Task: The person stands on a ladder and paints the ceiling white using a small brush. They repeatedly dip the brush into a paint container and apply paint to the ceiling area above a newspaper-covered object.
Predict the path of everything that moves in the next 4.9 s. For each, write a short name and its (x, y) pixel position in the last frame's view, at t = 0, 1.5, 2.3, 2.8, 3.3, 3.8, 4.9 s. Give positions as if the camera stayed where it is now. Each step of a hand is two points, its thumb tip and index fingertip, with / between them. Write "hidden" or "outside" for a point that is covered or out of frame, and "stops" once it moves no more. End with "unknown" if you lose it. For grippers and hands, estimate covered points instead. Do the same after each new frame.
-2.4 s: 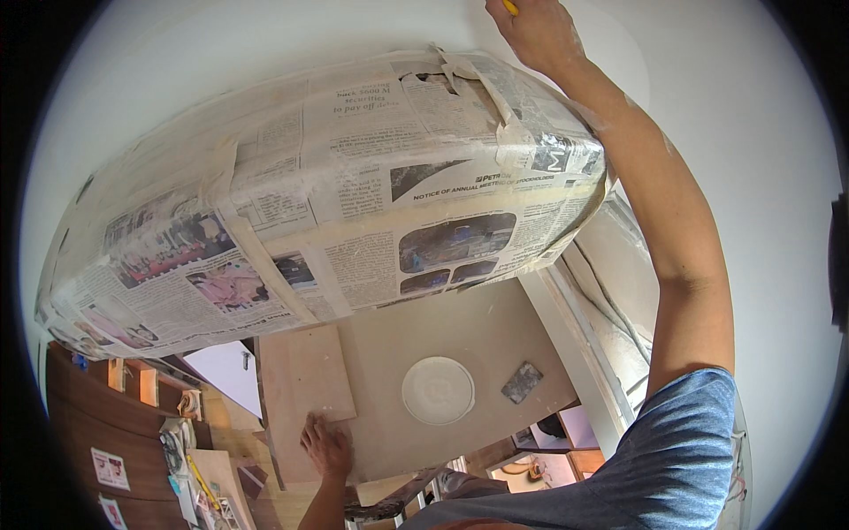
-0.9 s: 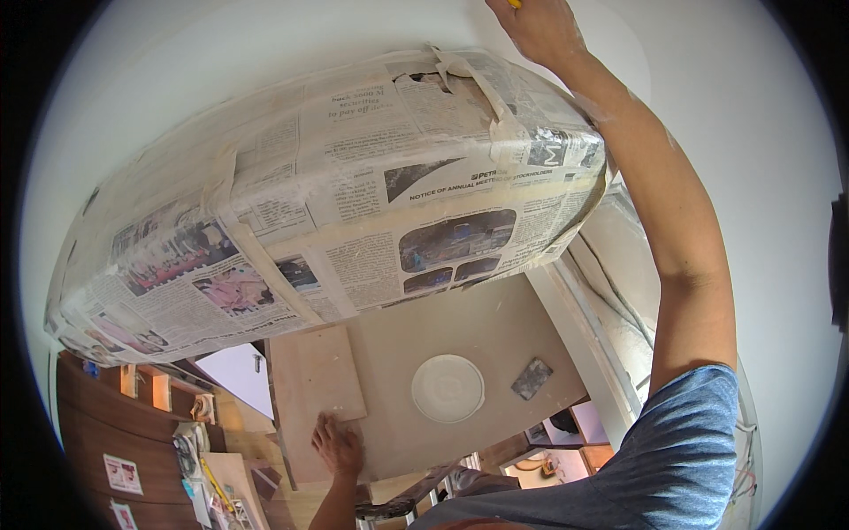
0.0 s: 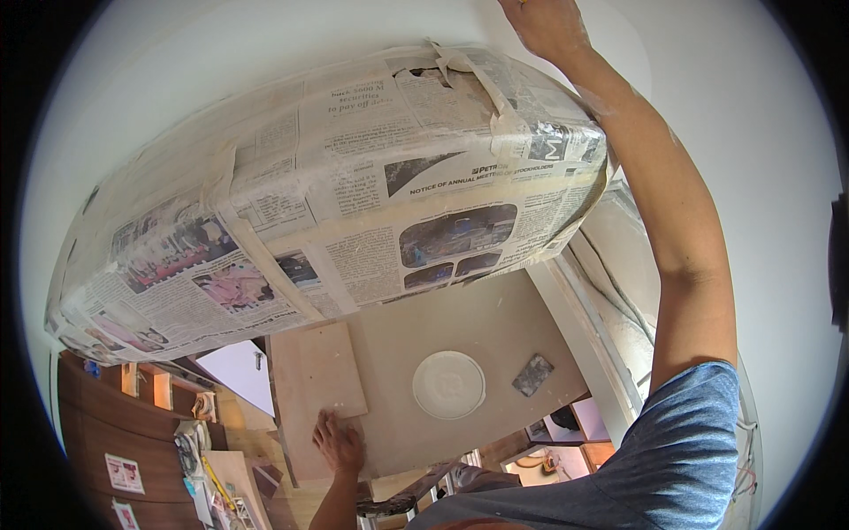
small paintbrush with yellow and blue handle: hidden (503, 1) outside outside outside outside outside

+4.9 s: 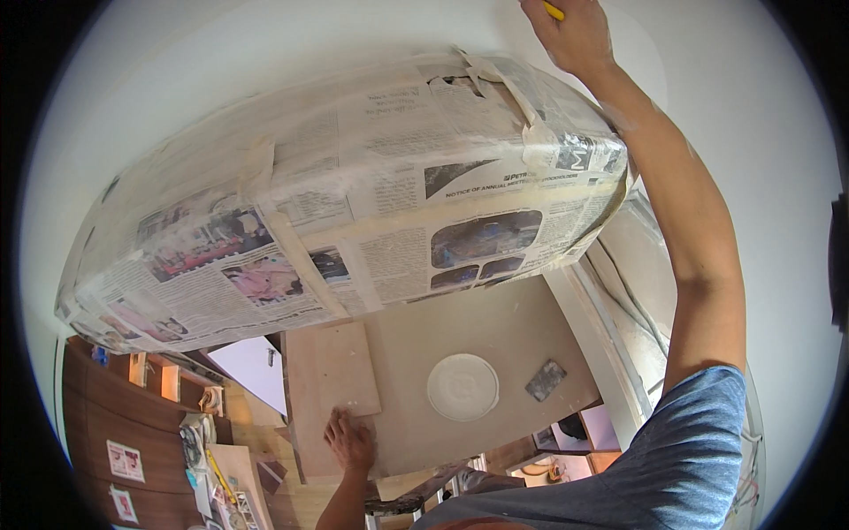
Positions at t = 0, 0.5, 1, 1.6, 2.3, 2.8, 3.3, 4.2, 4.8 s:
small paintbrush with yellow and blue handle: (548, 8) (544, 8) (620, 19) (568, 378) (489, 390) (491, 399) (552, 380) (649, 118) (598, 41)
left hand: (361, 428)/(343, 411) (363, 429)/(344, 410) (366, 426)/(348, 410) (384, 473)/(378, 470) (376, 484)/(373, 495) (372, 484)/(365, 495) (370, 486)/(366, 496) (538, 182)/(563, 99) (540, 204)/(543, 103)
right hand: outside outside (624, 16)/(608, 8) (584, 396)/(569, 381) (487, 392)/(485, 383) (489, 406)/(489, 395) (562, 376)/(548, 373) (656, 122)/(648, 103) (596, 39)/(595, 23)

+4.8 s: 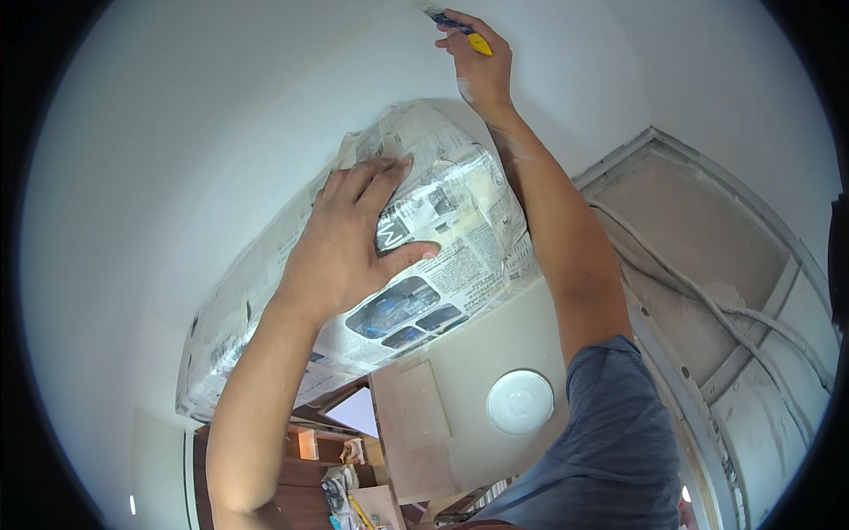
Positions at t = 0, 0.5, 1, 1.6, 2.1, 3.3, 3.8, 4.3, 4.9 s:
right hand: (449, 28)/(440, 12) (449, 30)/(441, 11) (450, 28)/(440, 11) (444, 16)/(435, 9) (435, 11)/(426, 3) (427, 17)/(421, 8) (426, 20)/(418, 9) (423, 21)/(416, 12) (421, 24)/(413, 16)

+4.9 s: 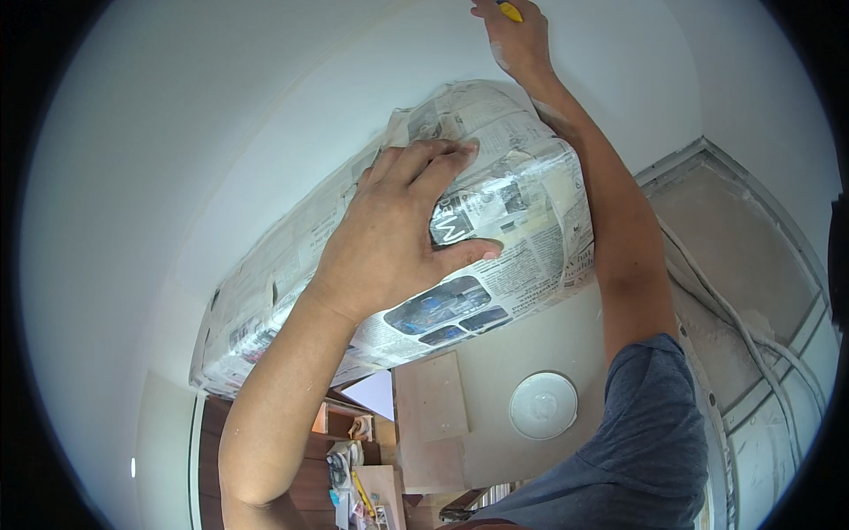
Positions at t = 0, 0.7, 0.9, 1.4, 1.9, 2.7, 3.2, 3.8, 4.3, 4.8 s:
small paintbrush with yellow and blue handle: (504, 7) (502, 7) (501, 6) (496, 6) (492, 6) (485, 6) (481, 5) (478, 10) (474, 6) (472, 8)
right hand: (482, 0)/outside outside outside (474, 2)/outside (470, 2)/outside (468, 4)/outside (465, 6)/outside (463, 10)/(453, 1) stops

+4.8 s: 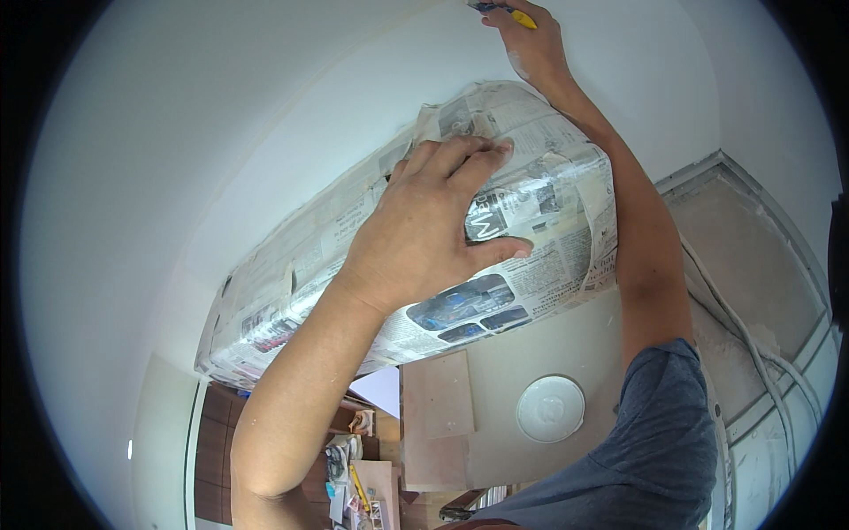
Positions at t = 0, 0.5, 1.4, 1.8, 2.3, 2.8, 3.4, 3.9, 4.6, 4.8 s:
small paintbrush with yellow and blue handle: (504, 9) (501, 8) (499, 9) (497, 10) (496, 12) (496, 13) (535, 15) (497, 20) (542, 7) (570, 10)
right hand: (491, 11)/(481, 1) (489, 12)/(480, 2) (487, 13)/(476, 2) (487, 14)/(475, 4) (485, 15)/(473, 8) (484, 19)/(472, 12) (527, 10)/(508, 4) (490, 25)/(470, 10) (522, 5)/outside outside

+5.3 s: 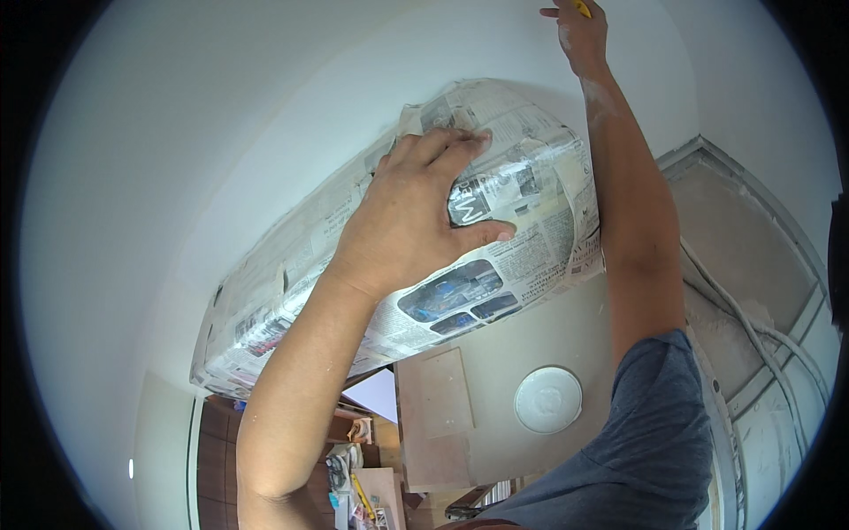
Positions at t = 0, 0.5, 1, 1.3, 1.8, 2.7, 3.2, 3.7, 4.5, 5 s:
small paintbrush with yellow and blue handle: (580, 7) (436, 31) (467, 16) (548, 13) (759, 256) (579, 401) (696, 318) (609, 14) (589, 1) (588, 0)
left hand: (501, 237)/(480, 141) (502, 237)/(480, 142) (504, 235)/(477, 140) (500, 233)/(477, 142) (509, 225)/(484, 138) (495, 225)/(468, 145) (500, 223)/(480, 133) (523, 217)/(496, 124) (536, 224)/(492, 126) (537, 226)/(494, 126)
right hand: outside (430, 42)/(409, 32) (460, 20)/(443, 11) (513, 1)/outside (776, 265)/(747, 239) (580, 411)/(578, 400) (695, 314)/(679, 296) (600, 0)/outside outside outside

